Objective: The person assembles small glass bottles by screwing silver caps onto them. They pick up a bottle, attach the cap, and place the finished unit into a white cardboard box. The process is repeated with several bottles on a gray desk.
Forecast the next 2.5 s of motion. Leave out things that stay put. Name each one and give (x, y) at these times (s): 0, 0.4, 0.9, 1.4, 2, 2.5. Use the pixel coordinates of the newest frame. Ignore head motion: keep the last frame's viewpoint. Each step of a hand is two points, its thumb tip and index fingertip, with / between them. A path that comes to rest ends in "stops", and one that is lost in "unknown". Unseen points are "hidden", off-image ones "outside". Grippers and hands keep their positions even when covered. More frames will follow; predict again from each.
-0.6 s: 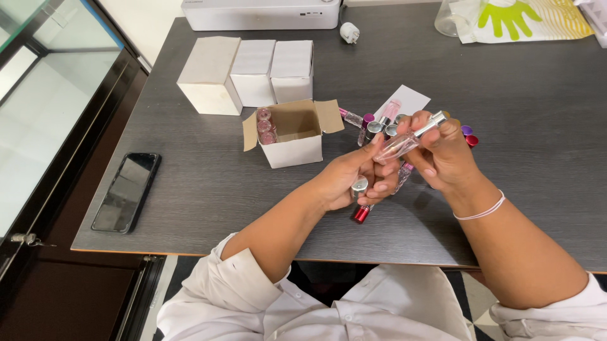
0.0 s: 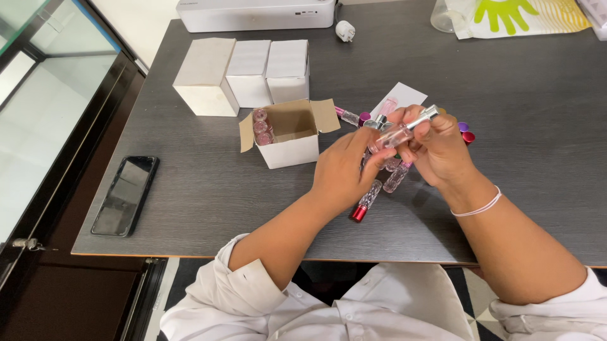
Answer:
left hand: (389, 154)/(379, 141) (374, 130)/(384, 173) (394, 158)/(385, 144) (376, 132)/(396, 170) (391, 154)/(383, 138) (367, 129)/(389, 169)
right hand: (424, 125)/(406, 124) (425, 130)/(405, 132) (423, 130)/(406, 128) (426, 128)/(407, 127) (416, 122)/(398, 121) (410, 127)/(393, 127)

